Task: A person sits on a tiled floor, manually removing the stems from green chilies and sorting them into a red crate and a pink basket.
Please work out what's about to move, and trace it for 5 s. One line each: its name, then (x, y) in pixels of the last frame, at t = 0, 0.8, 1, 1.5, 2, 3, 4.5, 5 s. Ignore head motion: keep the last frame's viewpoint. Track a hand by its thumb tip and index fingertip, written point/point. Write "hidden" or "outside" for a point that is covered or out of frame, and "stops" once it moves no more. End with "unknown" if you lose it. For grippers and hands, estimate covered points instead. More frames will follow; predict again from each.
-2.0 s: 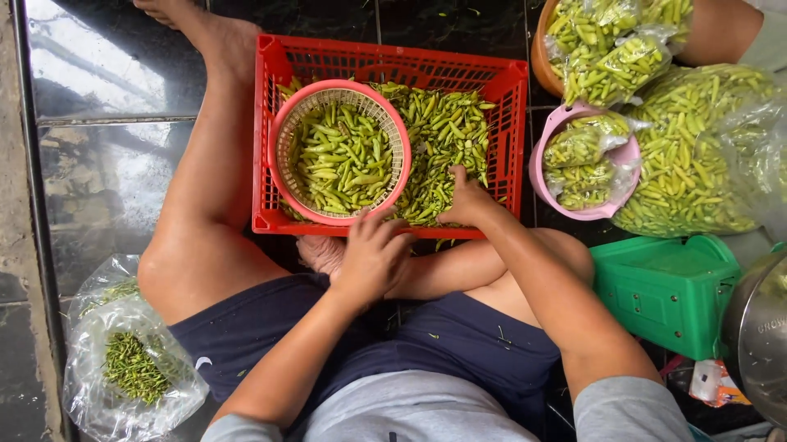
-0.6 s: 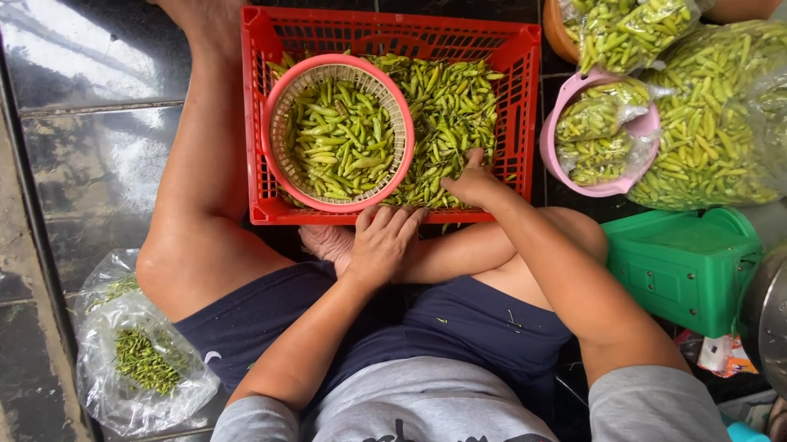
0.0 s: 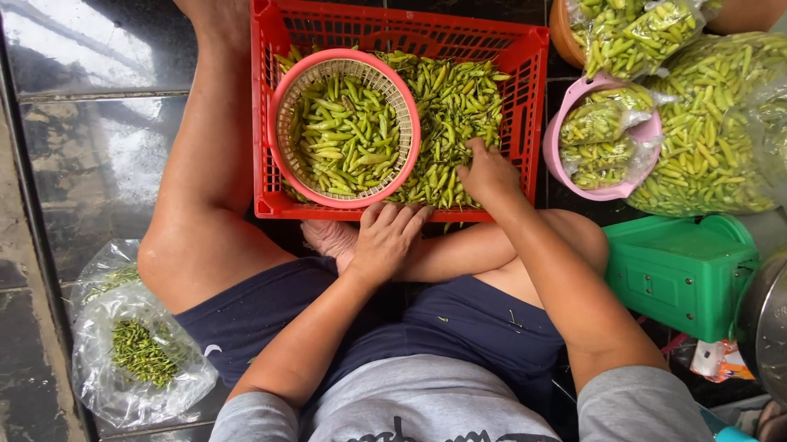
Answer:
withered yellowish chili: hidden hidden (587, 93) (570, 101) (555, 109) stops
left hand: (417, 222)/(429, 208) (418, 223)/(425, 207) (420, 221)/(424, 201) (423, 222)/(427, 205) (424, 220)/(427, 204) (420, 174)/(426, 177) (449, 187)/(450, 186) (448, 185)/(449, 187)
right hand: (463, 166)/(474, 146) (536, 136)/(539, 132) (575, 108)/(578, 109) (520, 124)/(518, 118) (543, 98)/(528, 97) (444, 186)/(430, 179) (460, 169)/(451, 157) (463, 170)/(458, 156)

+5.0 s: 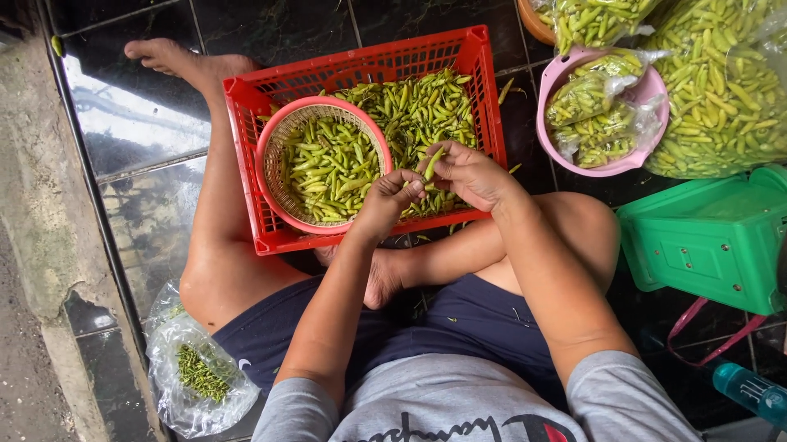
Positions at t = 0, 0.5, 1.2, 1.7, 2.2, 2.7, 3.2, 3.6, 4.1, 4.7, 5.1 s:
handful of green chilies: (432, 165) (420, 175) (428, 164) (437, 163) (446, 162) (428, 168) (437, 159) (431, 177) (434, 164) (436, 161) (438, 169)
left hand: (422, 181)/(425, 183) (392, 165)/(398, 165) (409, 175)/(417, 180) (378, 184)/(393, 184) (399, 192)/(403, 192) (415, 183)/(419, 200) (382, 170)/(394, 180) (381, 175)/(394, 180) (411, 184)/(416, 192) (403, 183)/(409, 192) (388, 188)/(398, 191)
right hand: (432, 165)/(428, 152) (406, 181)/(407, 168) (425, 150)/(425, 151) (412, 183)/(419, 188) (438, 167)/(432, 165) (418, 166)/(414, 170) (424, 162)/(421, 163) (429, 183)/(426, 179) (418, 167)/(418, 169) (434, 143)/(435, 147) (436, 191)/(425, 178)

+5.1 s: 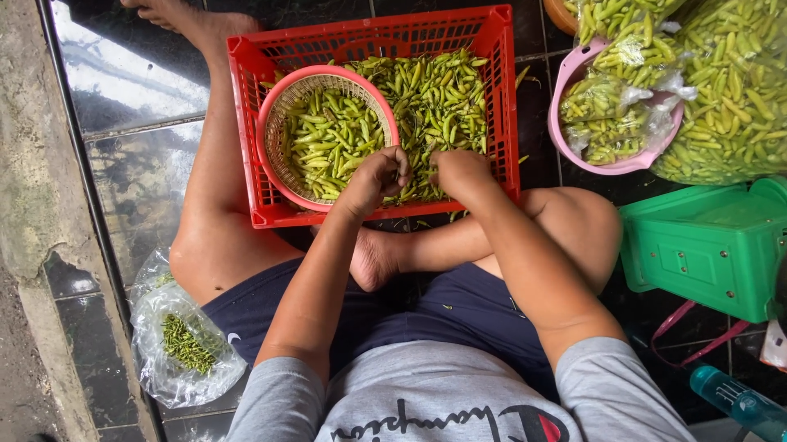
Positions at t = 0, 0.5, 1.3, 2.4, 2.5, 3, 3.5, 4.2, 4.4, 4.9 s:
handful of green chilies: (449, 152) (451, 164) (439, 157) (452, 132) (442, 140) (432, 154) (441, 144) (444, 148) stops
left hand: (397, 168)/(407, 171) (412, 164)/(422, 169) (426, 170)/(425, 180) (408, 154)/(421, 156) (412, 152)/(422, 158) (418, 162)/(416, 179) (418, 158)/(423, 167) (406, 155)/(406, 171) (402, 157)/(415, 163) (416, 153)/(420, 160)
right hand: (443, 175)/(433, 162) (431, 150)/(439, 160) (426, 139)/(431, 152) (433, 134)/(431, 128) (422, 144)/(419, 137) (417, 161)/(411, 149) (428, 140)/(426, 144) (445, 150)/(445, 146) (442, 155)/(443, 151) (433, 156)/(432, 148)

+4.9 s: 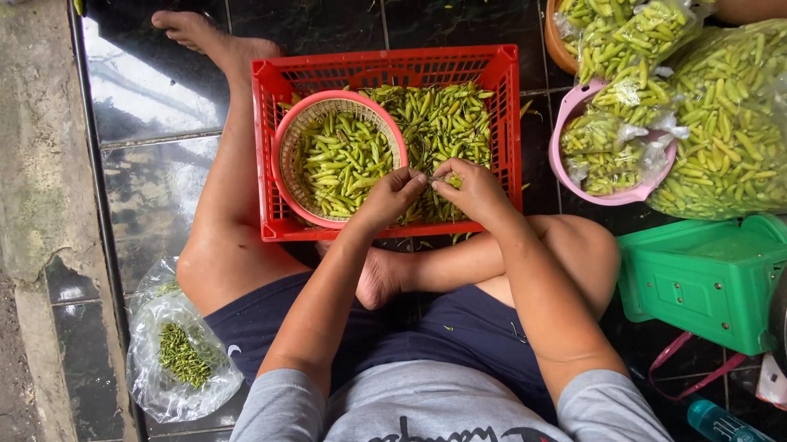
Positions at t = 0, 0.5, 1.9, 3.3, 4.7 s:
right hand: (438, 183)/(437, 175) (434, 181)/(436, 174) (446, 181)/(439, 174) (443, 183)/(434, 176) (443, 154)/(443, 167)

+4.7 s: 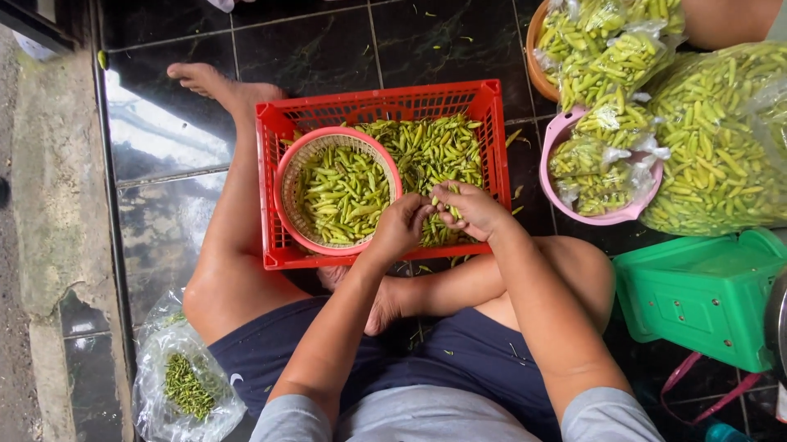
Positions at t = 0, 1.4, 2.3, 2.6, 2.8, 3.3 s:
handful of green chilies: (450, 204) (449, 194) (452, 199) (402, 183) hidden hidden
left hand: (431, 209)/(431, 209) (429, 209)/(434, 221) (393, 210)/(398, 230) (335, 293)/(338, 310) (216, 323)/(228, 344) (208, 383)/(203, 395)
right hand: (436, 184)/(436, 196) (440, 190)/(439, 189) (443, 174)/(444, 184) (400, 158)/(392, 165) (356, 151)/(377, 151) (444, 205)/(463, 184)

